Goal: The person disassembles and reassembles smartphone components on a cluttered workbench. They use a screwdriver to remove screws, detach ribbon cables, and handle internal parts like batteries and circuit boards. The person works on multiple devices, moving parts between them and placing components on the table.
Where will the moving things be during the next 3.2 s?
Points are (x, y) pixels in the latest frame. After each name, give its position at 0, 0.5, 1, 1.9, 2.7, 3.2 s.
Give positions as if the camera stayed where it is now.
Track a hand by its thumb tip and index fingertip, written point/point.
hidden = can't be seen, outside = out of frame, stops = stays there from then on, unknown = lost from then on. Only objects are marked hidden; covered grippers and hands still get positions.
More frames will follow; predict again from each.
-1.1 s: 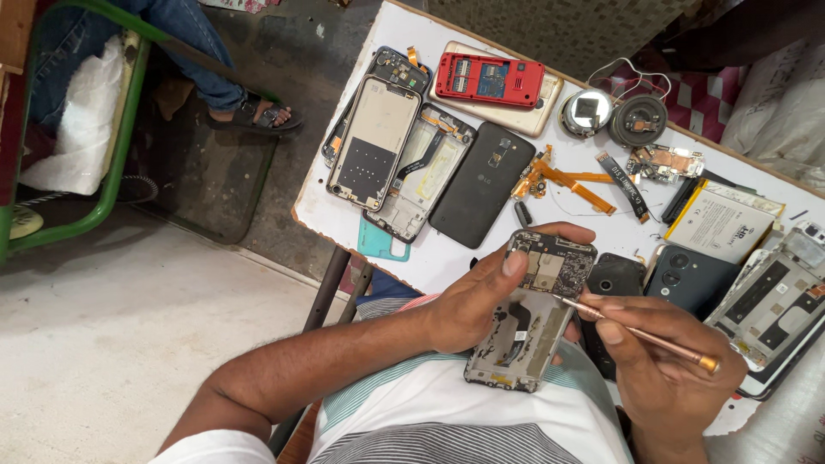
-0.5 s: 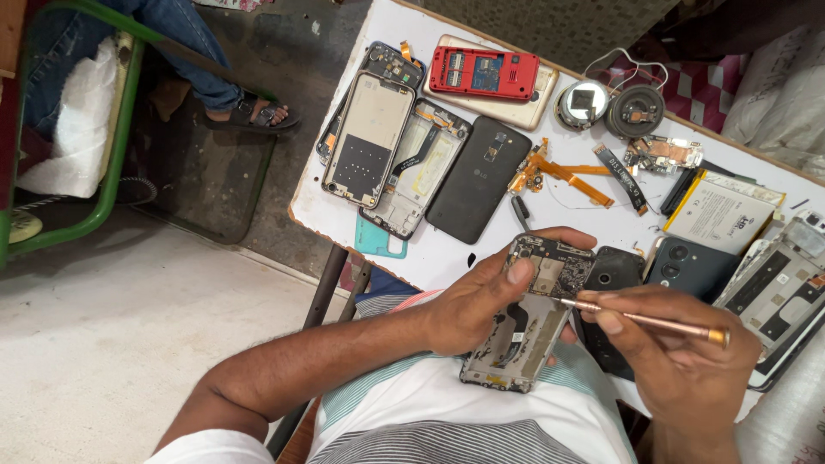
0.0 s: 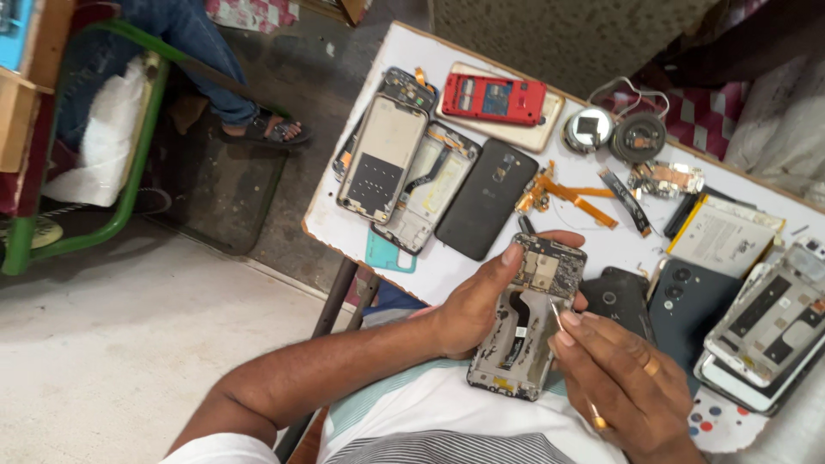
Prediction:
opened smartphone chassis with circuit board: (526, 317) (525, 307) (523, 314) (526, 322) (505, 284) (505, 289)
copper-colored precision screwdriver: (577, 365) (637, 365) (639, 371) (668, 356) (651, 270) (610, 318)
left hand: (510, 243)/(575, 246) (496, 256)/(573, 270) (494, 299)/(564, 289) (505, 316)/(554, 319) (535, 239)/(550, 283) (528, 225)/(572, 231)
right hand: (560, 336)/(565, 329) (608, 339)/(627, 333) (613, 343)/(626, 337) (633, 343)/(635, 336) (625, 268)/(620, 261) (580, 294)/(596, 287)

